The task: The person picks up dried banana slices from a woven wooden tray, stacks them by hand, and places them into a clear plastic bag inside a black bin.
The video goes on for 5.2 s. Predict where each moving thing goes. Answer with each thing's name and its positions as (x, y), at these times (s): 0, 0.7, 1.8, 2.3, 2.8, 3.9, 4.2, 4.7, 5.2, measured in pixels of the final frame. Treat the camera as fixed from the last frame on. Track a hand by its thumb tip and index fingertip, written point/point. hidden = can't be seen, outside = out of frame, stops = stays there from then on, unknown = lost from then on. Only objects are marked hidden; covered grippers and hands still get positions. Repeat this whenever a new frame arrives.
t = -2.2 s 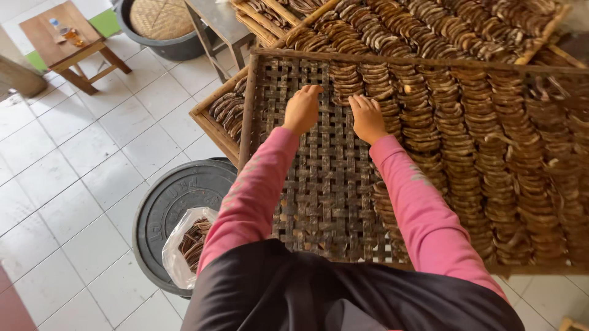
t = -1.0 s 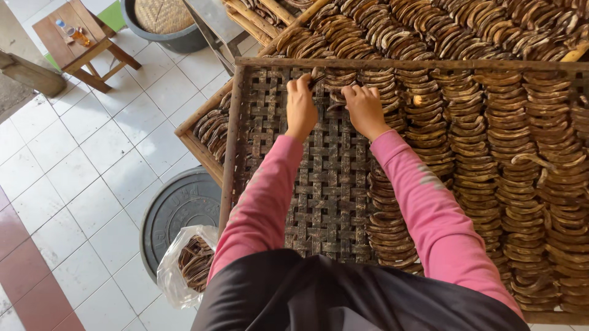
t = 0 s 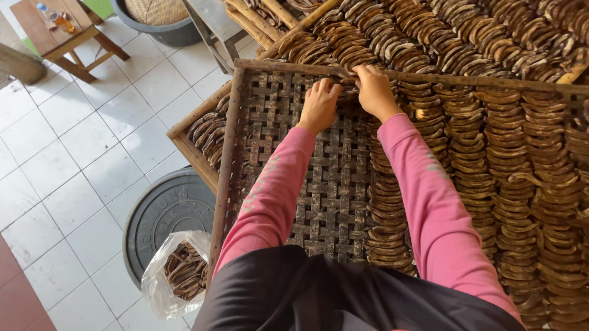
clear plastic bag of banana slices: (178, 273) (178, 273) (178, 273) (220, 243) (214, 243) (238, 229) (236, 231) (236, 236) (239, 241)
small bunch of dried banana slices: (348, 86) (340, 109) (172, 256) (230, 220) hidden hidden hidden hidden hidden
left hand: (329, 103)/(339, 87) (321, 119)/(331, 94) (155, 255)/(147, 241) (201, 218)/(200, 209) (197, 219)/(194, 209) (232, 214)/(231, 209) (230, 215)/(228, 210) (223, 256)/(220, 225) (229, 225)/(230, 217)
right hand: (358, 81)/(356, 69) (339, 123)/(341, 103) (168, 264)/(167, 253) (233, 231)/(235, 229) (224, 223)/(220, 217) (241, 237)/(239, 233) (235, 232)/(229, 220) (242, 237)/(238, 228) (229, 230)/(228, 221)

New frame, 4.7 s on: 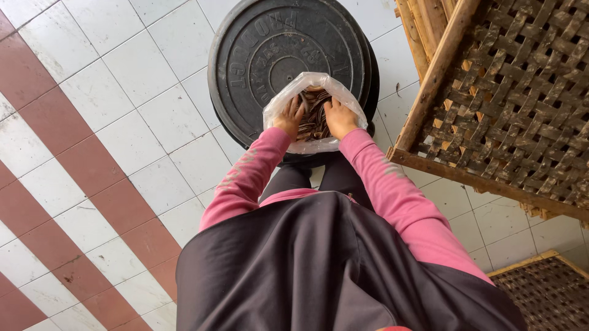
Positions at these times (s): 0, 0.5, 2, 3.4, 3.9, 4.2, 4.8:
left hand: (297, 132)/(305, 96) (322, 97)/(321, 88) (312, 100)/(313, 99) (313, 90)/(312, 96) (310, 103)/(308, 90) (315, 111)/(313, 95) (310, 112)/(311, 102)
right hand: (332, 116)/(329, 104) (319, 103)/(320, 93) (328, 103)/(329, 98) (314, 109)/(314, 95) (327, 111)/(324, 106) (325, 107)/(322, 101) (329, 117)/(327, 114)

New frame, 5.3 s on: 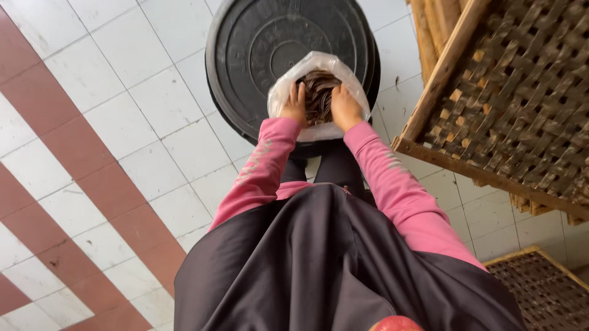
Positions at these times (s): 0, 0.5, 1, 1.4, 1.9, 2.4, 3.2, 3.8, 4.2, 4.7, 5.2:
clear plastic bag of banana slices: (318, 96) (312, 92) (326, 102) (314, 124) (310, 124) (316, 125) (313, 117) (315, 113) (309, 109) (305, 110) (299, 104)
left hand: (309, 124)/(299, 83) (312, 102)/(307, 85) (347, 76)/(350, 75) (339, 96)/(345, 94) (338, 111)/(350, 92) (297, 125)/(262, 99) (281, 127)/(282, 104) (290, 125)/(287, 104) (297, 132)/(261, 110) (303, 145)/(265, 134) (288, 155)/(265, 132)
right hand: (339, 106)/(338, 97) (309, 88)/(311, 67) (296, 97)/(301, 76) (301, 115)/(307, 92) (301, 116)/(306, 93) (312, 120)/(330, 98) (282, 118)/(287, 103) (283, 119)/(282, 104) (282, 107)/(282, 87) (292, 119)/(288, 102) (301, 121)/(311, 93)

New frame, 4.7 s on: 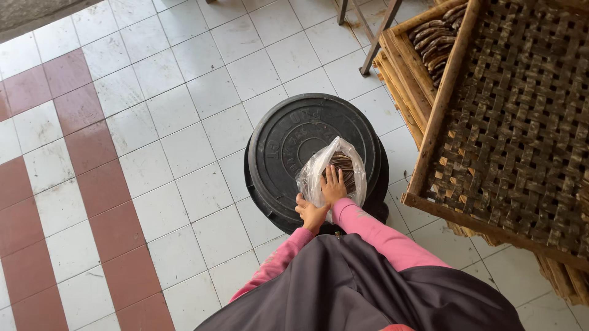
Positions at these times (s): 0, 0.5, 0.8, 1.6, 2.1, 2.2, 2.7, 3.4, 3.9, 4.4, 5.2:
clear plastic bag of banana slices: (333, 177) (328, 172) (346, 174) (422, 175) stops
stack of dried banana slices: hidden hidden hidden outside outside outside outside outside outside (580, 197) outside
left hand: (331, 202)/(298, 193) (318, 209)/(298, 189) (327, 176)/(291, 158) (518, 197)/(534, 186) outside outside outside outside outside (572, 192)/(569, 174) (571, 182)/outside
right hand: (322, 181)/(319, 168) (329, 186)/(338, 162) (339, 185)/(347, 164) outside outside outside outside outside outside outside outside

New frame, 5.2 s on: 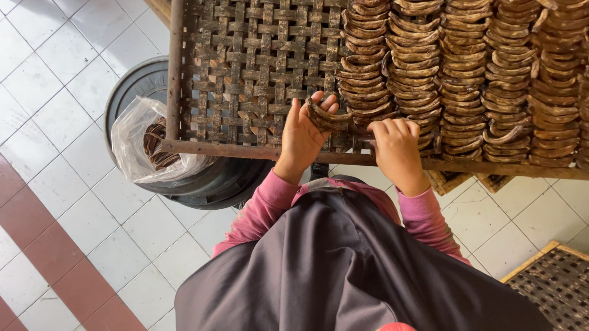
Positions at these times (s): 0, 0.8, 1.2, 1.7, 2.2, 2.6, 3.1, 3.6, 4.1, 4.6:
stack of dried banana slices: (327, 118) (328, 121) (332, 125) (327, 127) (328, 131) (331, 126) (325, 125) (322, 130) (321, 130) (319, 125)
left hand: (292, 100)/(321, 92) (318, 113)/(334, 103) (314, 113)/(332, 102) (317, 119)/(320, 105) (304, 113)/(327, 107) (300, 111)/(339, 109) (308, 115)/(330, 112) (302, 119)/(315, 110) (300, 119)/(315, 111) (294, 113)/(323, 107)
right hand: (375, 137)/(368, 129) (334, 131)/(331, 108) (341, 122)/(336, 115) (362, 124)/(359, 111) (371, 129)/(366, 121) (335, 137)/(341, 119) (327, 129)/(328, 112) (350, 113)/(348, 102) (352, 115)/(351, 107) (323, 126)/(324, 116)

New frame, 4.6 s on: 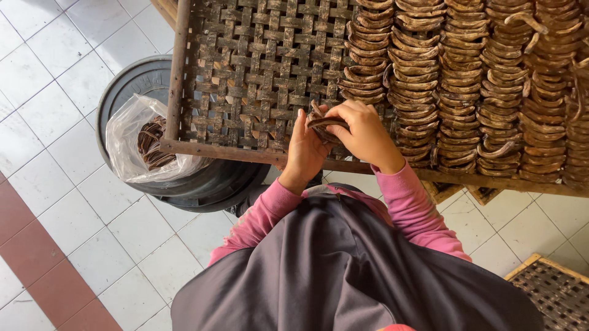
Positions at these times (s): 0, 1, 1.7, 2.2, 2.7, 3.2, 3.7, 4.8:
stack of dried banana slices: (325, 126) (334, 128) (335, 122) (332, 125) (327, 128) (219, 161) (107, 222) (215, 157)
curved dried banana slice: hidden hidden hidden (362, 81) (362, 90) (228, 128) (201, 148) hidden
left hand: (299, 112)/(329, 107) (321, 120)/(324, 108) (307, 106)/(327, 102) (320, 116)/(322, 104) (318, 120)/(322, 108) (202, 161)/(205, 144) (92, 229)/(92, 219) (208, 147)/(209, 147)
right hand: (330, 126)/(331, 117) (365, 102)/(364, 88) (353, 109)/(353, 93) (369, 82)/(370, 66) (374, 86)/(367, 85) (235, 139)/(230, 131) (201, 155)/(198, 150) (224, 173)/(223, 170)

